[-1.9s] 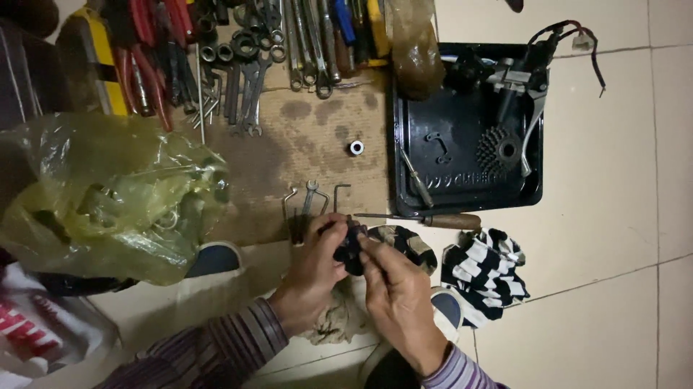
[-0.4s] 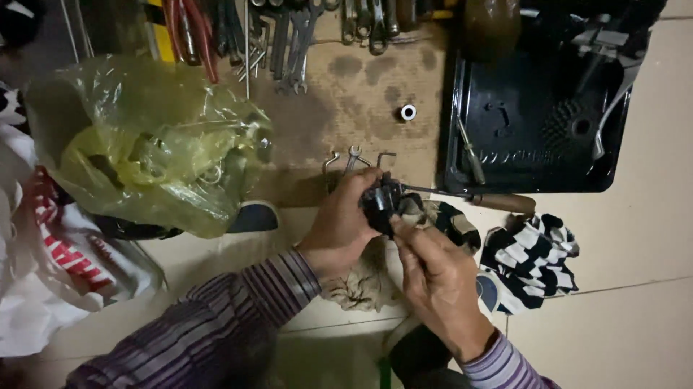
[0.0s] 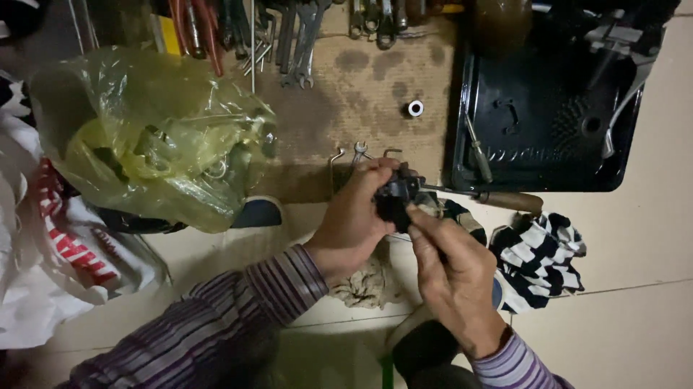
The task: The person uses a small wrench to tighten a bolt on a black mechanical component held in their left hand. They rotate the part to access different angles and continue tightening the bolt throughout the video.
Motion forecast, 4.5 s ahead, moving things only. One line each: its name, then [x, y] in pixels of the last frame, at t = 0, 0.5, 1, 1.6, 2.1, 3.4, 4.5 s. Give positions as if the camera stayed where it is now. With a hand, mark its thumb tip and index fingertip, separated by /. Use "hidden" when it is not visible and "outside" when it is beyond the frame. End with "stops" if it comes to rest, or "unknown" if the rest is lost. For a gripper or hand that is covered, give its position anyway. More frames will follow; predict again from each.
black mechanical component: [396, 194] [396, 197] [386, 187] [392, 194] [394, 207] [409, 213] [400, 210]
small black and beige rag: [403, 216] [418, 211] [406, 214] [403, 216] [404, 228] [427, 227] [425, 223]
left hand: [383, 176]/[395, 164] [384, 184]/[395, 168] [378, 179]/[389, 164] [380, 170]/[400, 159] [400, 177]/[415, 166] [409, 184]/[418, 179] [413, 224]/[407, 193]
right hand: [416, 236]/[410, 210] [419, 240]/[409, 208] [418, 236]/[412, 214] [415, 222]/[407, 199] [405, 219]/[402, 211] [431, 217]/[430, 211] [428, 223]/[425, 216]

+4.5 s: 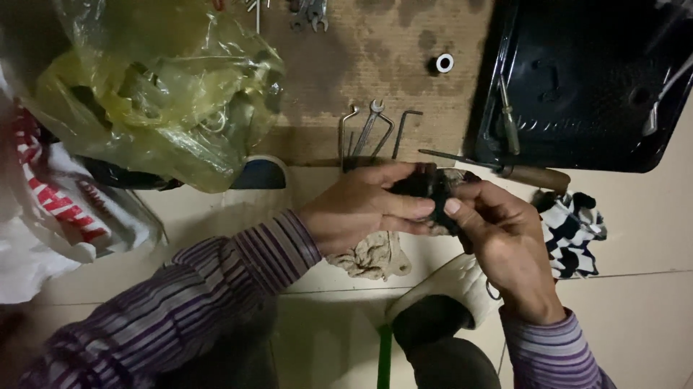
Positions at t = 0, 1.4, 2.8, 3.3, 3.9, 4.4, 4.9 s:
black mechanical component: [420, 187] [411, 165] [380, 129] [406, 167] [408, 171] [411, 183] [411, 179]
steel ring-handled forceps: [485, 270] [460, 266] [489, 271] [468, 263] [464, 248] [450, 254] [438, 251]
small black and beige rag: [446, 203] [430, 197] [388, 181] [441, 188] [429, 183] hidden hidden
left hand: [437, 205]/[427, 168] [409, 197]/[426, 142] [391, 144]/[381, 110] [410, 200]/[423, 156] [421, 196]/[408, 137] [430, 215]/[429, 152] [428, 202]/[428, 152]
right hand: [449, 203]/[447, 195] [444, 216]/[442, 185] [472, 223]/[467, 215] [466, 209]/[466, 186] [455, 211]/[450, 197] [437, 209]/[431, 209] [434, 205]/[428, 205]

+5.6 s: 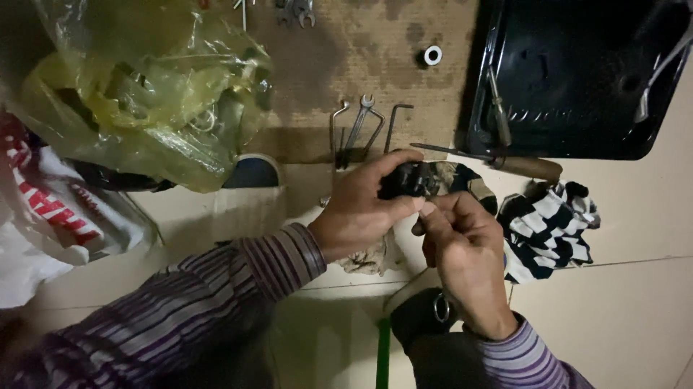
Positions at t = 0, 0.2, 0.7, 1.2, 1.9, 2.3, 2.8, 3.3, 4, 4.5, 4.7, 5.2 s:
black mechanical component: [407, 180] [402, 183] [399, 183] [400, 172] [404, 174] [411, 177] [412, 170] [423, 179] [415, 181] [424, 170] [434, 173] [423, 177]
steel ring-handled forceps: [433, 257] [434, 261] [433, 258] [441, 246] [459, 236] [467, 231] [459, 221] [455, 227] [464, 230] [456, 238] [455, 241] [460, 230]
left hand: [421, 205]/[420, 156] [419, 200]/[416, 155] [423, 206]/[412, 156] [420, 190]/[401, 124] [427, 197]/[404, 112] [428, 199]/[423, 133] [426, 197]/[415, 143] [433, 186]/[434, 148] [418, 201]/[424, 150] [420, 188]/[436, 129] [427, 191]/[440, 134] [426, 198]/[441, 135]
right hand: [427, 210]/[422, 214] [422, 211]/[417, 218] [420, 206]/[415, 213] [433, 200]/[424, 189] [448, 206]/[450, 196] [451, 203]/[453, 196] [431, 189]/[451, 166] [424, 199]/[441, 176] [448, 200]/[459, 187] [436, 190]/[449, 176] [435, 195]/[451, 194] [460, 188]/[476, 200]

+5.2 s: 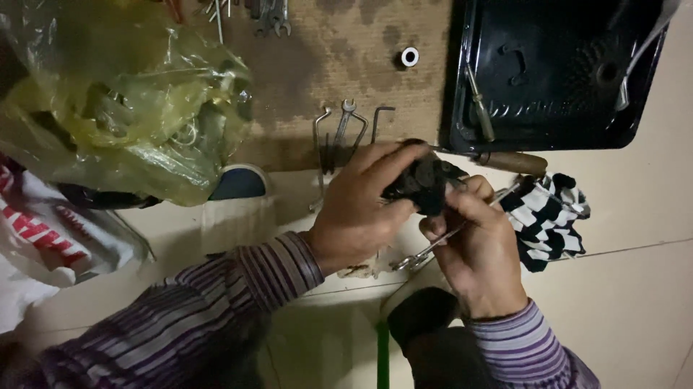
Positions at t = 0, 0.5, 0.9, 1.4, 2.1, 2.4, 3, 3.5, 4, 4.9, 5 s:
black mechanical component: [412, 180] [413, 176] [400, 176] [399, 177] [405, 186] [406, 184] [400, 195] [396, 184] [398, 182] [390, 192] [390, 191]
steel ring-handled forceps: [450, 232] [449, 235] [448, 226] [451, 229] [456, 229] [458, 229] [458, 234] [456, 241] [452, 246] [437, 250] [438, 249]
small black and beige rag: [431, 192] [419, 199] [426, 191] [427, 193] [434, 190] [434, 190] [439, 199] [427, 199] [430, 199] [404, 222] [404, 221]
left hand: [415, 202]/[427, 139] [422, 194]/[420, 131] [412, 208]/[412, 141] [409, 205]/[402, 142] [412, 213]/[411, 154] [411, 214]/[414, 153] [406, 220]/[407, 168] [408, 211]/[412, 157] [416, 207]/[413, 161] [400, 210]/[412, 178] [398, 207]/[409, 179]
right hand: [448, 190]/[465, 201] [427, 190]/[449, 186] [442, 188]/[457, 190] [442, 192]/[455, 193] [443, 183]/[467, 174] [422, 199]/[443, 176] [456, 197]/[469, 187] [448, 193]/[456, 195] [454, 190]/[458, 196] [438, 220]/[423, 206] [440, 220]/[424, 201]

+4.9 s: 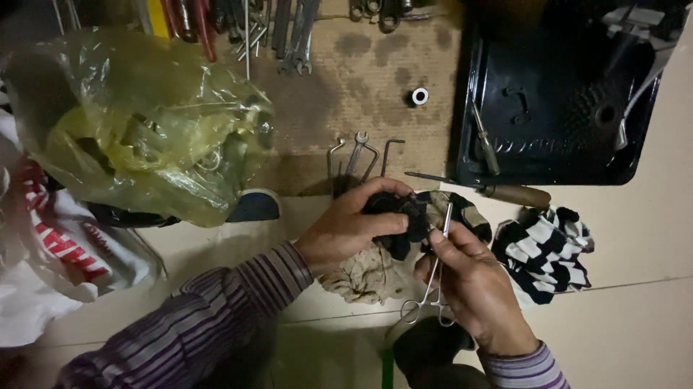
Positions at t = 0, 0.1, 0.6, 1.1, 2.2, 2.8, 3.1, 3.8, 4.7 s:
steel ring-handled forceps: [436, 266] [438, 265] [433, 266] [427, 274] [419, 276] [415, 266] [418, 268] stops
small black and beige rag: [405, 238] [405, 237] [391, 245] [388, 245] [387, 252] [384, 242] [384, 244] [393, 245] [391, 248]
left hand: [400, 226]/[412, 198] [399, 224]/[409, 199] [409, 224]/[404, 204] [408, 235]/[410, 204] [410, 243]/[401, 202] [404, 228]/[398, 197] [405, 231]/[398, 200] [403, 232]/[406, 197] [398, 234]/[406, 195]
right hand: [437, 237]/[423, 224] [438, 236]/[424, 220] [421, 250]/[410, 254] [422, 257]/[410, 241] [410, 260]/[404, 243] [417, 277]/[407, 267] [422, 281]/[414, 273] [461, 266]/[439, 282] [469, 290]/[432, 291]

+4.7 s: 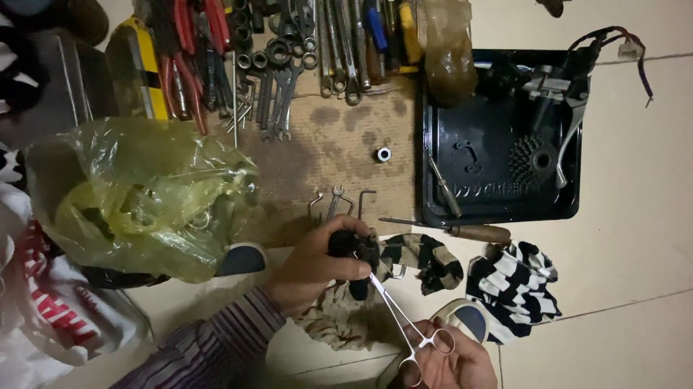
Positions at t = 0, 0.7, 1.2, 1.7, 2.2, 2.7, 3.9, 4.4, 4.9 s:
black mechanical component: [351, 246] [350, 244] [349, 241] [352, 243] [353, 244] [355, 246] [341, 234] [344, 240] [344, 241]
steel ring-handled forceps: [395, 311] [388, 302] [388, 298] [387, 303] [383, 299] [387, 301] [392, 284] [399, 289] [395, 299]
small black and beige rag: [360, 285] [360, 281] [360, 278] [362, 281] [365, 280] [367, 281] [363, 258] [362, 259] [352, 270]
left hand: [364, 272]/[370, 237] [362, 265]/[368, 234] [361, 265]/[367, 233] [364, 266]/[370, 236] [365, 267]/[371, 235] [370, 272]/[376, 236] [354, 265]/[357, 220] [351, 273]/[357, 228] [345, 274]/[365, 231]
right hand: [442, 324]/[408, 328] [427, 348]/[387, 333] [434, 352]/[403, 325] [417, 351]/[395, 323] [411, 367]/[391, 323] [395, 358]/[396, 336] [403, 341]/[406, 299] [423, 343]/[413, 311] [410, 362]/[397, 330]

